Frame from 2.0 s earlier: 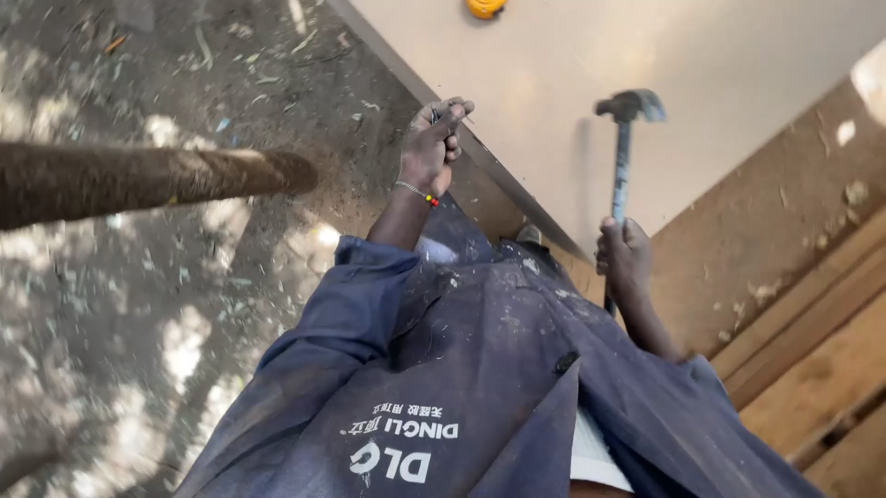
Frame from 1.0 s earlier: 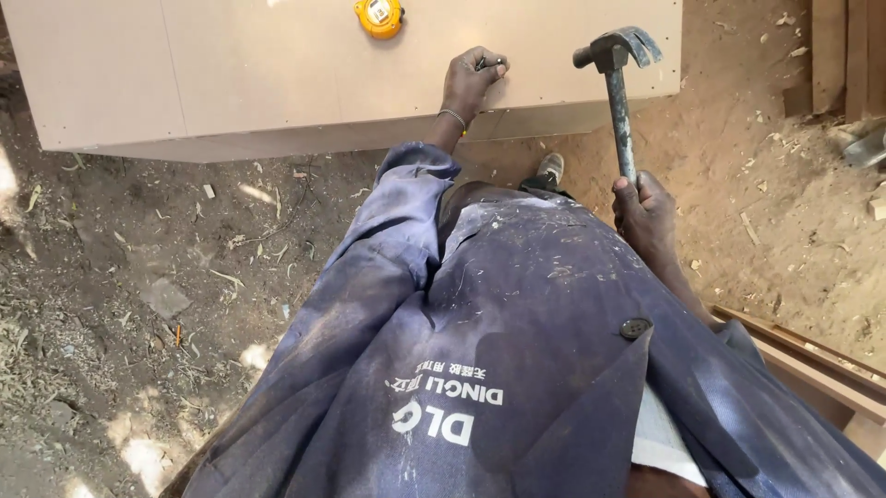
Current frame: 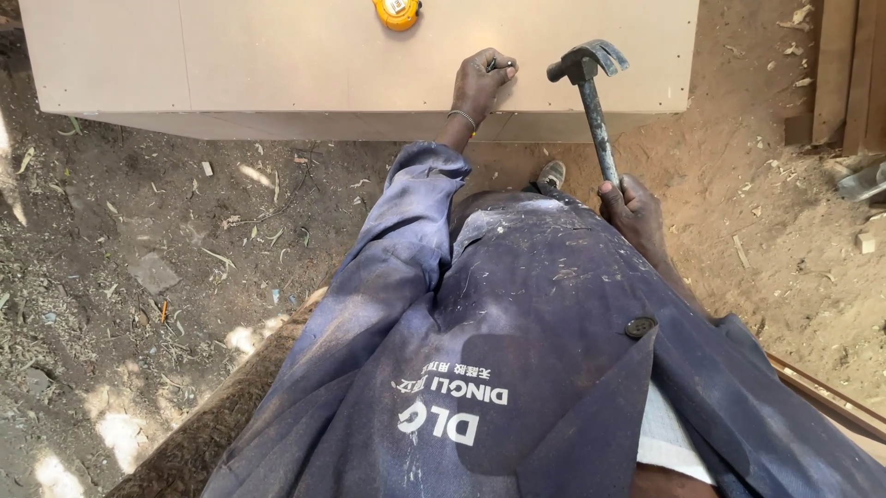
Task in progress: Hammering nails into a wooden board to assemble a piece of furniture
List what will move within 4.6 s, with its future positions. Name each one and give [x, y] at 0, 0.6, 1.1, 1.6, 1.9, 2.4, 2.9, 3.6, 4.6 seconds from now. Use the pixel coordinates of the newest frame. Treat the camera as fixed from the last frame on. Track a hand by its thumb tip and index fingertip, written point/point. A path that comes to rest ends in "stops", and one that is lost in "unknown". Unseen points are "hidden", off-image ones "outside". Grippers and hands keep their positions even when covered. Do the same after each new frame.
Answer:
claw hammer: [594, 118] [590, 118] [578, 118] [579, 81] [566, 96] [581, 65] [638, 27] [547, 100] [578, 104]
bunch of nails: [493, 65] [493, 65] [494, 65] [494, 70] [498, 71] [494, 72] [450, 128] [461, 150] [465, 155]
left hand: [512, 69]/[513, 69] [511, 70]/[513, 69] [512, 71]/[514, 70] [510, 77]/[512, 77] [513, 79]/[516, 80] [512, 82]/[515, 80] [448, 107]/[448, 101] [461, 118]/[468, 119] [460, 126]/[470, 128]
right hand: [602, 182]/[611, 204] [599, 181]/[607, 203] [591, 177]/[601, 198] [588, 146]/[593, 164] [579, 153]/[590, 177] [592, 134]/[592, 160] [631, 93]/[629, 112] [574, 148]/[587, 158] [586, 149]/[595, 155]

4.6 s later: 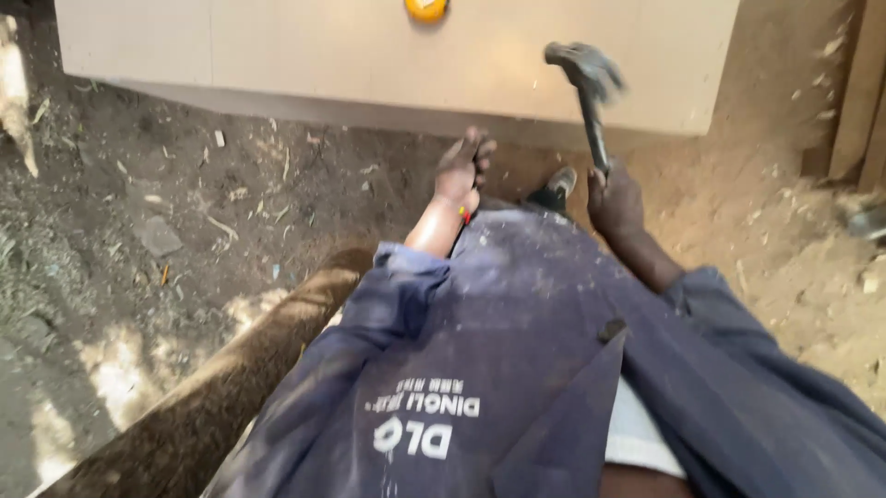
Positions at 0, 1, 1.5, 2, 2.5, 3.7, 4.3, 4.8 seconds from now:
claw hammer: [592, 122] [576, 105] [612, 115] [626, 76] [607, 120] outside outside outside
bunch of nails: [475, 159] [536, 166] [504, 93] hidden hidden [745, 48] outside outside
steel nail: hidden [554, 168] [525, 90] [522, 85] [526, 85] [769, 12] outside outside
left hand: [473, 130]/[484, 132] [552, 172]/[552, 172] [513, 96]/[510, 100] [504, 90]/[508, 92] [505, 78]/[515, 81] [759, 32]/[768, 12] outside outside
right hand: [595, 168]/[604, 174] [567, 154]/[567, 168] [600, 163]/[606, 186] [621, 136]/[613, 157] [608, 171]/[606, 198] outside/[868, 152] outside outside

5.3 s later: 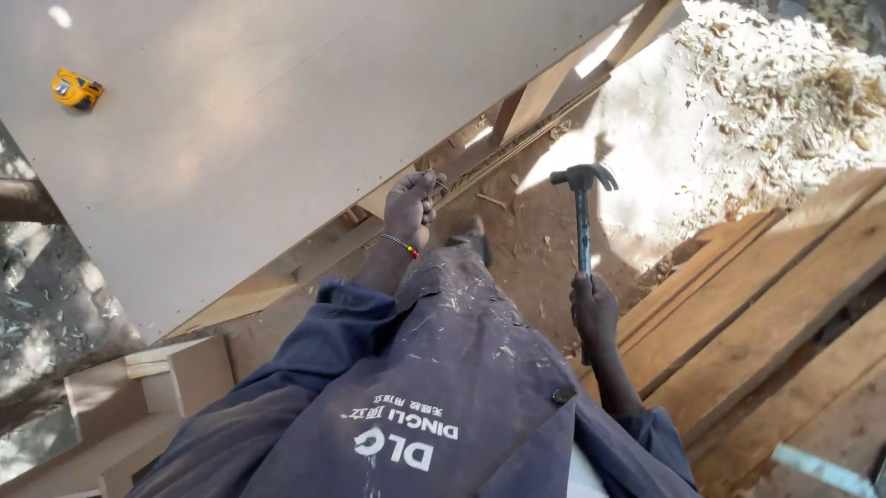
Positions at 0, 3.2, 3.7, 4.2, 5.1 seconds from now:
claw hammer: [583, 242] outside outside outside outside
steel nail: [442, 185] hidden hidden hidden outside
right hand: [580, 273]/[572, 289] outside outside outside outside

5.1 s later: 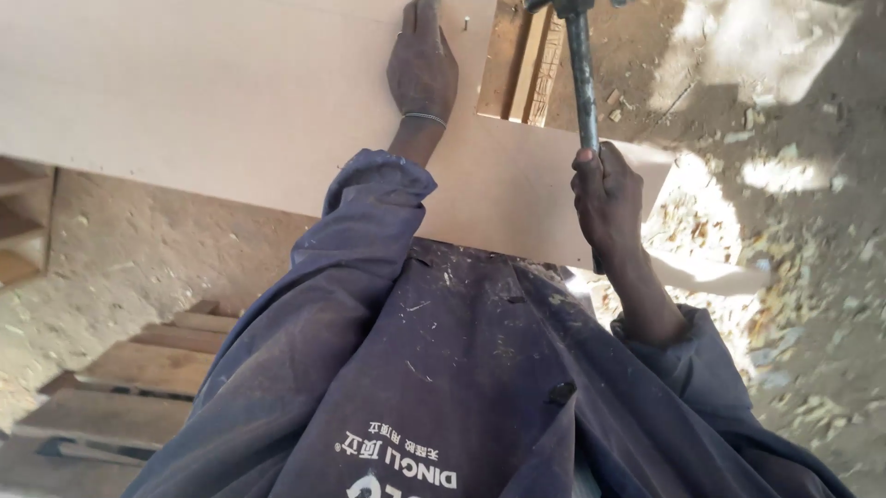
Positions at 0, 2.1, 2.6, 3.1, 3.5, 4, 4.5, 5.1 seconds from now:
claw hammer: [584, 97] outside outside outside [522, 43] [527, 12] [604, 11] [491, 132]
right hand: [585, 148]/[582, 181] [666, 67]/[646, 70] [714, 25]/[679, 50] [595, 9]/[607, 7] [503, 44]/[516, 31] [514, 32]/[519, 16] [574, 58]/[586, 36] [528, 174]/[507, 152]

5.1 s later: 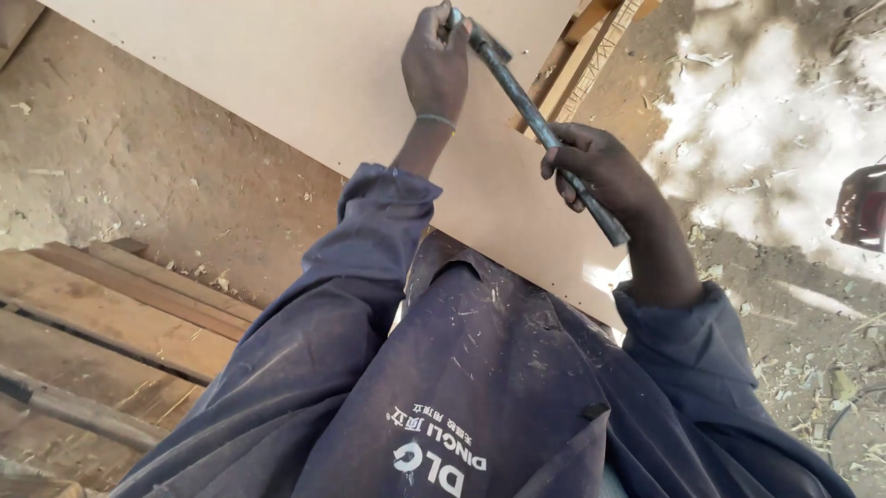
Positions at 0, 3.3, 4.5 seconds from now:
claw hammer: [529, 113] hidden [630, 89]
left hand: [464, 21]/[457, 26] [521, 99]/[498, 104] [503, 31]/[503, 36]

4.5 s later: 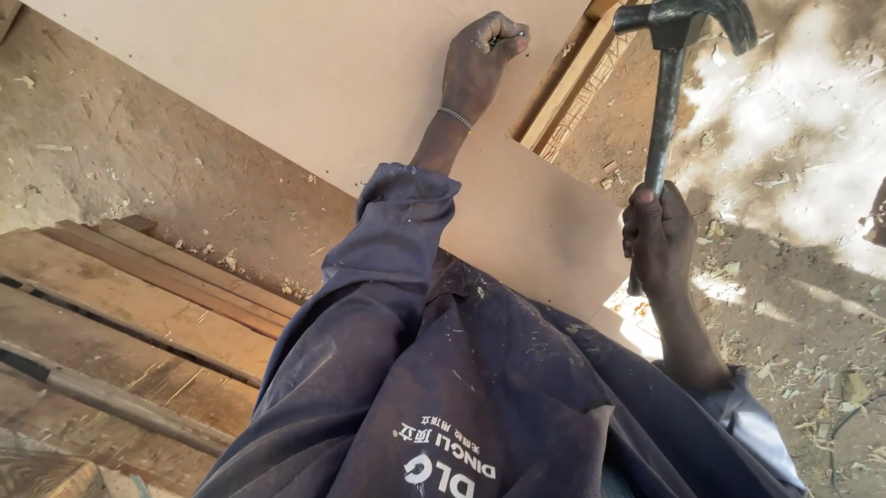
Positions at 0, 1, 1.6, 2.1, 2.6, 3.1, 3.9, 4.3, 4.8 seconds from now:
claw hammer: [663, 118] [598, 113] [605, 95] [596, 117] [737, 115] [748, 81] [689, 153] stops
bunch of nails: hidden hidden hidden hidden hidden hidden [573, 133] [560, 115] [544, 94]
steel nail: [522, 35] [525, 40] [527, 41] [524, 54] stops
left hand: [521, 39]/[521, 44] [526, 45]/[521, 49] [524, 49]/[515, 55] [507, 54]/[502, 48] [480, 69]/[475, 31] [483, 75]/[481, 35] [548, 99]/[578, 84] [539, 95]/[544, 74] [547, 78]/[543, 85]
right hand: [646, 187]/[633, 208] [600, 185]/[601, 199] [610, 173]/[615, 190] [600, 185]/[608, 200] [671, 210]/[639, 213] [689, 186]/[654, 178] [674, 207]/[658, 229] [690, 206]/[674, 230] [688, 204]/[674, 227]

